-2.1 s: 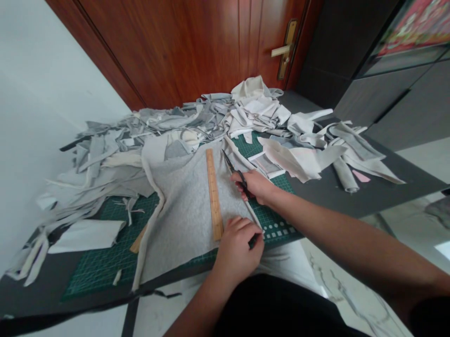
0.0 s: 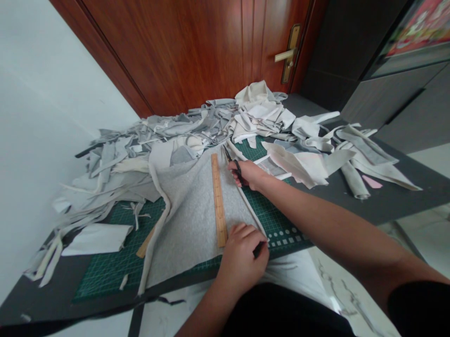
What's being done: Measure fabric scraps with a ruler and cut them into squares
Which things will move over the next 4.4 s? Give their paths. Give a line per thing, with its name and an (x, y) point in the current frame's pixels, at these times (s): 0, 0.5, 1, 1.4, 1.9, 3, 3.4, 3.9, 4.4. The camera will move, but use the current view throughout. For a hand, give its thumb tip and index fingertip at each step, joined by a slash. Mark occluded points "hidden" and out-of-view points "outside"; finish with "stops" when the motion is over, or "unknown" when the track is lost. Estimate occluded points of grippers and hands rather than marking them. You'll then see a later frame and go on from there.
black-handled scissors: (235, 165) (232, 162) (231, 165) (233, 166) (226, 159) (281, 159) (282, 154) stops
wooden ruler: (219, 199) (219, 199) (219, 199) (219, 199) (219, 199) (215, 188) (214, 186) (192, 192) (154, 188)
gray fabric piece with white reverse: (195, 210) (195, 210) (195, 209) (194, 210) (195, 210) (191, 212) (192, 206) (216, 198) (215, 208)
long off-white fabric strip: (244, 158) (244, 158) (244, 158) (244, 158) hidden (262, 172) (274, 169) stops
left hand: (263, 244)/(269, 249) (263, 244)/(268, 249) (262, 244)/(267, 249) (263, 245)/(267, 249) (263, 245)/(267, 249) (226, 218)/(227, 208) (218, 209)/(214, 196) (193, 201)/(202, 197) (157, 197)/(167, 192)
right hand: (225, 166)/(232, 170) (222, 163)/(228, 165) (224, 167)/(229, 170) (226, 169)/(232, 174) (221, 162)/(225, 164) (283, 162)/(287, 161) (223, 173)/(219, 170) (238, 158)/(233, 157) (258, 228)/(242, 210)

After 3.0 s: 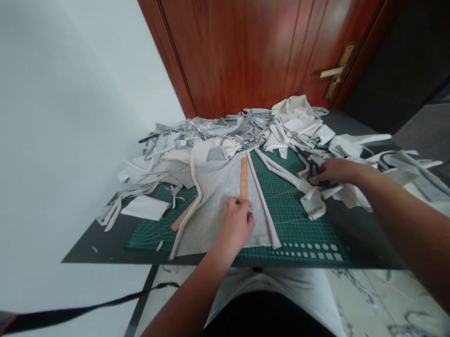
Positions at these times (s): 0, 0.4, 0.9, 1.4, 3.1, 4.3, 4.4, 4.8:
wooden ruler: (244, 185) (244, 183) (224, 184) (195, 175) (204, 172) stops
gray fabric piece with white reverse: (219, 201) (221, 197) (242, 195) (241, 202) (309, 0) (270, 233) stops
long off-white fabric strip: (292, 180) (310, 177) stops
left hand: (249, 215)/(251, 206) (244, 205)/(241, 192) (223, 193)/(230, 191) (195, 183)/(202, 181) (201, 71)/(191, 67) (242, 194)/(237, 196) (241, 192)/(236, 194) (233, 200)/(232, 193)
right hand: (315, 176)/(320, 175) (253, 174)/(248, 171) (268, 163)/(262, 161) (279, 231)/(266, 211) outside (311, 217)/(309, 219) (311, 216)/(311, 217) (306, 214)/(308, 216)

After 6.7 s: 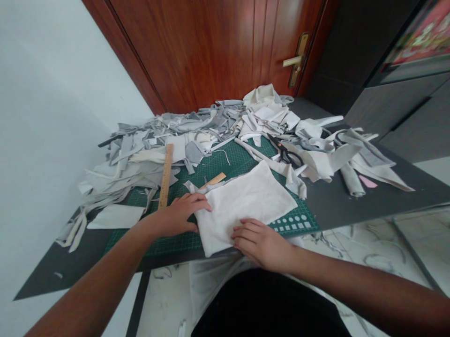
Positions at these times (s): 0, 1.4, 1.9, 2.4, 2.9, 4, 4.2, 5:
gray fabric piece with white reverse: (243, 204) (260, 190) (268, 187) (267, 195) (266, 196) (269, 188) (268, 182) (246, 132)
left hand: (193, 226)/(210, 213) (239, 191)/(242, 181) (244, 189)/(250, 174) (240, 184)/(238, 187) (238, 178)/(240, 170) (252, 196)/(254, 197) (241, 187)/(247, 189) (211, 125)/(207, 128)
right hand: (236, 251)/(233, 248) (282, 190)/(278, 195) (291, 176)/(290, 178) (290, 188)/(296, 190) (288, 192)/(289, 168) (265, 225)/(267, 206) (277, 200)/(273, 197) (264, 101)/(261, 104)

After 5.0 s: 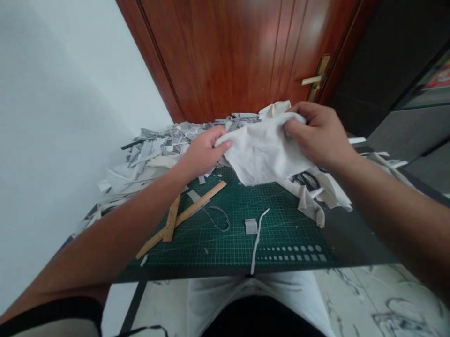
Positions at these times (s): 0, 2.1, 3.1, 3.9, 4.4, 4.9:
gray fabric piece with white reverse: (264, 150) (281, 122) stops
wide gray fabric piece with curled edges: hidden (169, 138) (175, 130) (190, 139) (173, 135) (155, 137)
left hand: (230, 142)/(226, 145) (178, 137)/(175, 132) (178, 138)/(179, 132) (183, 127)/(184, 123) (134, 120)/(129, 114) (137, 103)/(132, 98)
right hand: (286, 124)/(283, 126) (279, 151)/(279, 154) (241, 151)/(242, 151) (191, 118)/(191, 122) (205, 111)/(206, 114) (162, 119)/(153, 97)

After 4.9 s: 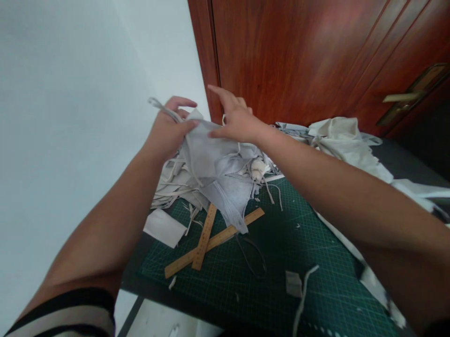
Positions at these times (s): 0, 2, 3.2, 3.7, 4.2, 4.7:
wooden ruler: (216, 241) (216, 241) (216, 241) (216, 241) (216, 241) (192, 258)
wide gray fabric piece with curled edges: (205, 150) (287, 121) (326, 110) (294, 248) (287, 241) (292, 248)
left hand: (198, 115)/(192, 106) (187, 32)/(155, 27) (197, 93)/(188, 68) (226, 258)/(231, 241) unknown
right hand: (216, 131)/(212, 105) outside/(447, 102) unknown

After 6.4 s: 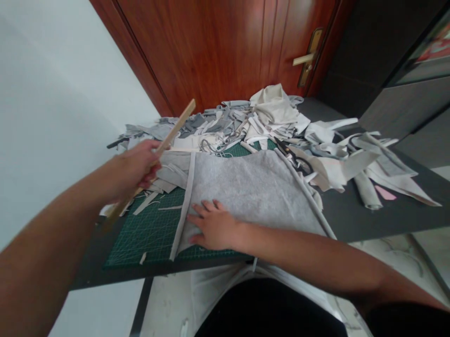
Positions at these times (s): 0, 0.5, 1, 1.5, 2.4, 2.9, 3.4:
wooden ruler: (198, 189) (240, 183) (252, 189) (263, 195) (259, 200) stops
wide gray fabric piece with curled edges: (246, 195) (239, 199) (243, 201) (245, 204) (240, 207) stops
long off-white fabric strip: (308, 187) (308, 187) (308, 187) (308, 187) (283, 163) (282, 138) (290, 123)
right hand: (189, 241)/(187, 215) (252, 215)/(247, 210) (283, 261)/(267, 242) (273, 173)/(266, 170) (250, 147)/(255, 144) (284, 93)/(288, 96) (273, 147)/(270, 142)

